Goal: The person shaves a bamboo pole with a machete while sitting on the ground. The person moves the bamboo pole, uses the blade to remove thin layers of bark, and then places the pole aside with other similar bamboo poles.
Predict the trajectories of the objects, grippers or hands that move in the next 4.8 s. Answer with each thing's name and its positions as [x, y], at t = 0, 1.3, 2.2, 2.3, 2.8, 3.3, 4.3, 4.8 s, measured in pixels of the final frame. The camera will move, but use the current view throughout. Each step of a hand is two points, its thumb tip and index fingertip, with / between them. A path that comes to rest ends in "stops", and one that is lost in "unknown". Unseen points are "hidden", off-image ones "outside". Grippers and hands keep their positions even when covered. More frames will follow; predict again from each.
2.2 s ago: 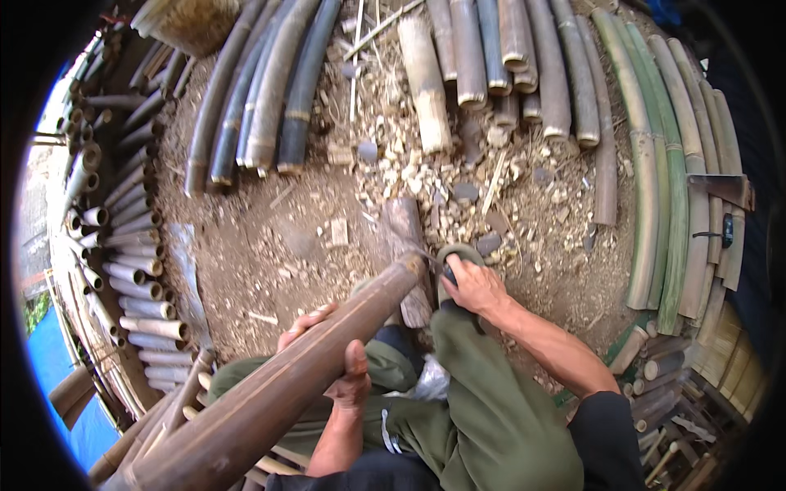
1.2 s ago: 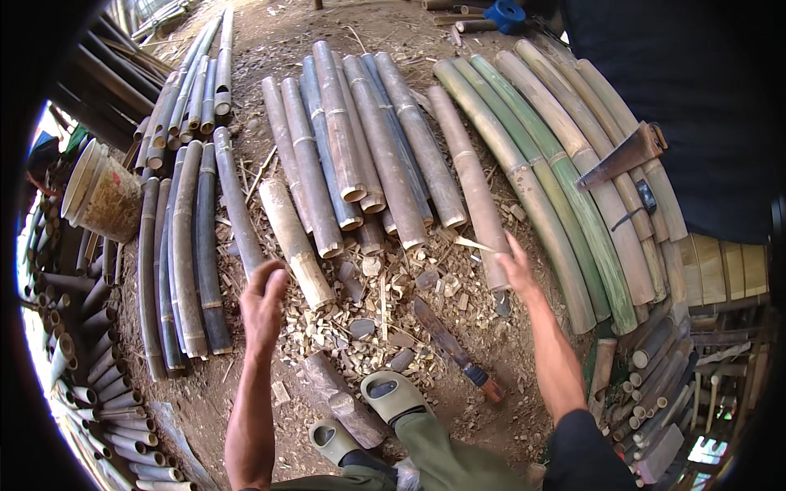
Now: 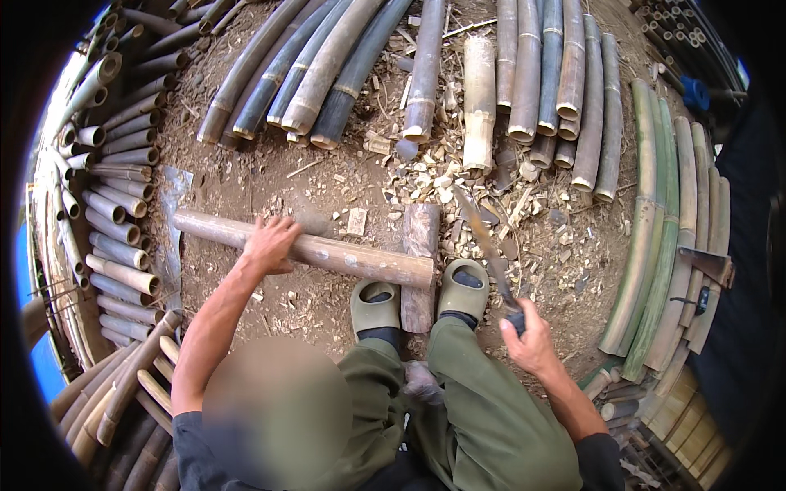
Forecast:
brown bamboo pole with white spots: [305, 248] [288, 236] [292, 238] [298, 246] [303, 245] [298, 234] [317, 218] [311, 220]
machete: [490, 255] [411, 257] [389, 232] [381, 221] [413, 253] [411, 238] [435, 257] [419, 234]
left hand: [290, 265]/[301, 228] [308, 253]/[313, 234] [309, 255]/[314, 236] [320, 260]/[324, 239] [326, 258]/[330, 238] [322, 247]/[327, 219] [328, 234]/[339, 213] [330, 227]/[335, 214]
right hand: [503, 322]/[513, 302] [408, 269]/[418, 257] [400, 261]/[412, 249] [394, 270]/[406, 252] [421, 272]/[429, 261] [428, 265]/[439, 257] [439, 271]/[449, 260] [434, 262]/[442, 251]

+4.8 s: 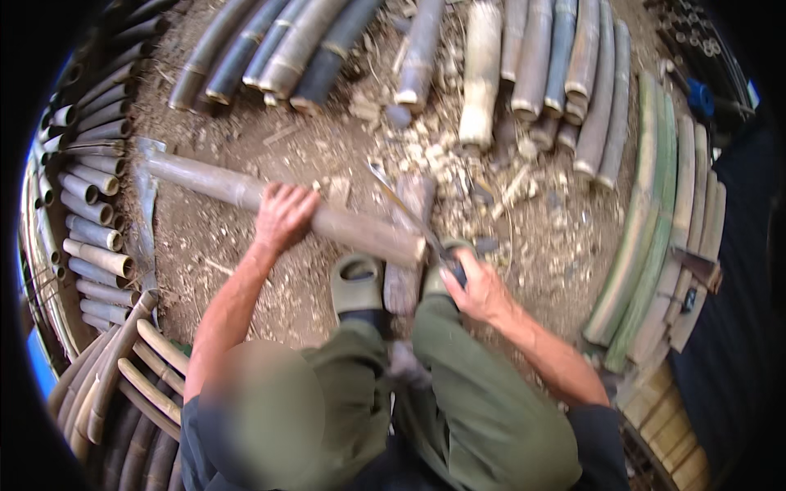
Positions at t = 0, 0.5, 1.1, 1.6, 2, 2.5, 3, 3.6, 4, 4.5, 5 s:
brown bamboo pole with white spots: [285, 206] [291, 204] [295, 200] [283, 192] [291, 199] [291, 211] [291, 204] [277, 212] [274, 218] [273, 228] [284, 229]
machete: [419, 223] [428, 184] [421, 197] [437, 234] [436, 227] [414, 210] [440, 223] [401, 231] [402, 241] [396, 232] [392, 202]
left hand: [309, 215]/[316, 199] [313, 207]/[320, 192] [311, 226]/[323, 194] [300, 214]/[310, 190] [310, 221]/[320, 198] [314, 218]/[320, 198] [313, 209]/[320, 193] [298, 231]/[309, 206] [295, 238]/[308, 211] [301, 237]/[305, 214] [310, 230]/[314, 213]
right hand: [444, 271]/[454, 256] [449, 273]/[464, 251] [459, 277]/[472, 255] [454, 267]/[467, 251] [455, 271]/[468, 258] [447, 269]/[456, 251] [452, 264]/[462, 247] [441, 285]/[456, 261] [433, 275]/[446, 264] [427, 280]/[437, 264] [427, 284]/[439, 264]

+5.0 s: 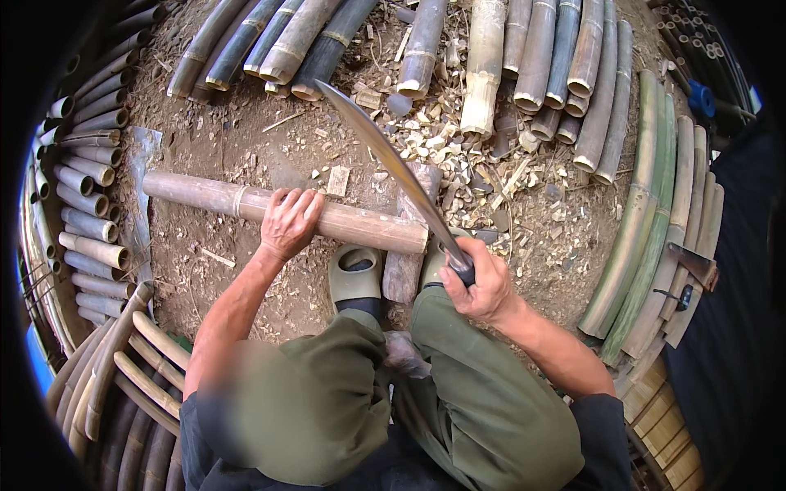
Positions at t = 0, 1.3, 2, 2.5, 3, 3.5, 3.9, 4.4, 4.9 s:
brown bamboo pole with white spots: [286, 210] [309, 170] [317, 181] [302, 166] [295, 163] [257, 196] [135, 151] [315, 191] [310, 181]
machete: [405, 179] [453, 214] [475, 233] [448, 157] [450, 204] [442, 223] [606, 241] [503, 223] [460, 215]
left hand: [313, 211]/[318, 193] [329, 194]/[342, 167] [334, 188]/[344, 166] [316, 191]/[329, 160] [313, 189]/[325, 162] [280, 220]/[295, 181] unknown
right hand: [441, 265]/[453, 244] [480, 256]/[490, 240] [481, 256]/[492, 242] [480, 251]/[492, 230] [471, 250]/[483, 238] [469, 297]/[475, 282] [577, 296]/[572, 293] [529, 279]/[536, 261] [489, 264]/[499, 247]

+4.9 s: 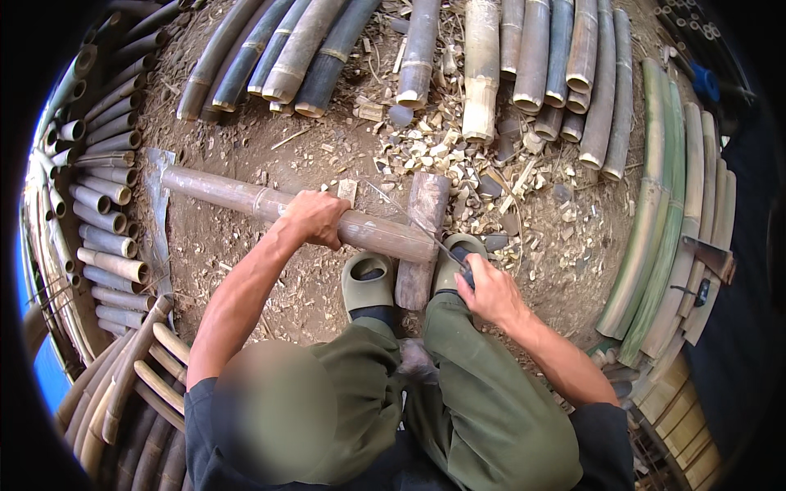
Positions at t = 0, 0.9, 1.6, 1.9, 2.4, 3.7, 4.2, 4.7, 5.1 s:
brown bamboo pole with white spots: [298, 212] [285, 223] [307, 203] [308, 200] [299, 197] [299, 217] [291, 206] [298, 209] [307, 211]
machete: [430, 234] [394, 218] [425, 207] [426, 221] [406, 180] [415, 191] [424, 244] [419, 225] [424, 188]
left hand: [332, 246]/[335, 221] [317, 246]/[325, 218] [344, 223]/[352, 203] [344, 215]/[351, 194] [338, 209]/[342, 193] [336, 230]/[340, 207] [330, 218]/[333, 203] [332, 225]/[338, 200] [339, 234]/[346, 210]
right hand: [458, 278]/[470, 261] [424, 278]/[437, 261] [455, 277]/[465, 260] [451, 268]/[461, 254] [437, 258]/[450, 239] [430, 269]/[441, 249] [433, 267]/[444, 255] [441, 264]/[453, 256] [443, 272]/[454, 252]

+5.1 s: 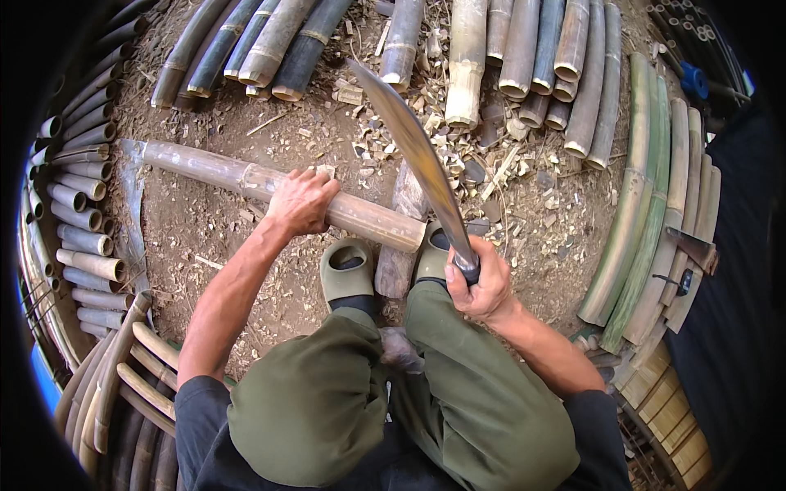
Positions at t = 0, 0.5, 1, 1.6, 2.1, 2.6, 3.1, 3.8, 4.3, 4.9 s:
brown bamboo pole with white spots: [285, 193] [285, 191] [284, 194] [289, 193] [292, 194] [275, 183] [274, 201] [258, 192] [280, 213] [233, 231]
machete: [424, 166] [424, 217] [409, 200] [420, 192] [448, 184] [422, 202] [416, 185] [398, 167] [436, 207] [417, 233]
left hand: [321, 218]/[328, 192] [323, 211]/[333, 188] [327, 202]/[333, 187] [323, 217]/[330, 189] [326, 215]/[335, 192] [320, 202]/[326, 177] [305, 228]/[311, 200] [292, 219]/[300, 190] [315, 223]/[321, 203] [290, 265]/[303, 216]
right hand: [445, 263]/[457, 241] [446, 263]/[457, 249] [440, 260]/[452, 244] [452, 270]/[463, 245] [453, 267]/[465, 247] [450, 250]/[460, 235] [444, 280]/[456, 255] [433, 275]/[448, 249] [446, 275]/[458, 255] [440, 308]/[448, 297]

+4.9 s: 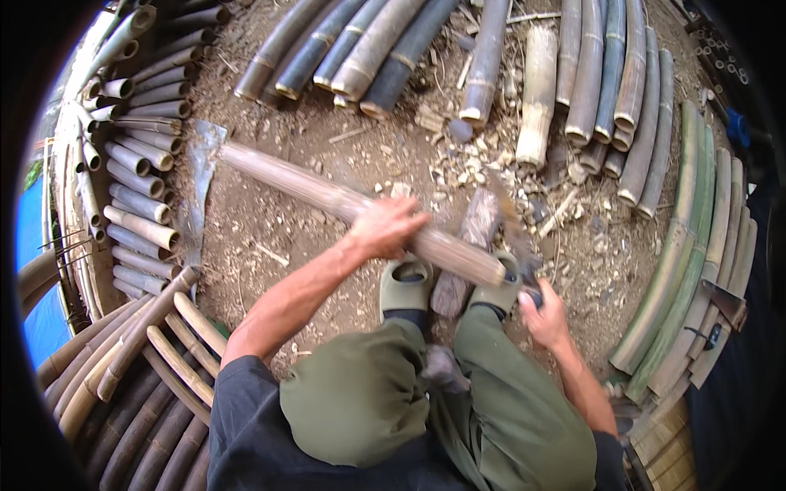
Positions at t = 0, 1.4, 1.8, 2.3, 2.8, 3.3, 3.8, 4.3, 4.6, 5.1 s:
brown bamboo pole with white spots: [362, 211] [704, 380] [701, 380] [701, 379] [696, 375] [693, 373] [693, 368] [695, 364] stops
machete: [515, 236] [690, 375] [694, 366] [697, 366] [695, 361] [693, 360] [696, 355] [700, 336] [688, 361] [696, 347]
left hand: [408, 247]/[427, 210] [690, 429]/[680, 406] [688, 422]/[677, 411] [690, 417]/[674, 413] [687, 412]/[669, 415] [685, 405]/[666, 412] [683, 400]/[669, 409] [687, 400]/[671, 400] [686, 398]/[670, 400] [686, 390]/[669, 399]
right hand: [525, 293]/[530, 287] [692, 380]/[692, 380] [688, 382]/[691, 379] [692, 378]/[693, 379] [690, 375]/[690, 375] [691, 370]/[689, 371] [691, 369]/[691, 368] [693, 357]/[692, 360] [691, 365]/[691, 366] [694, 359]/[694, 359]

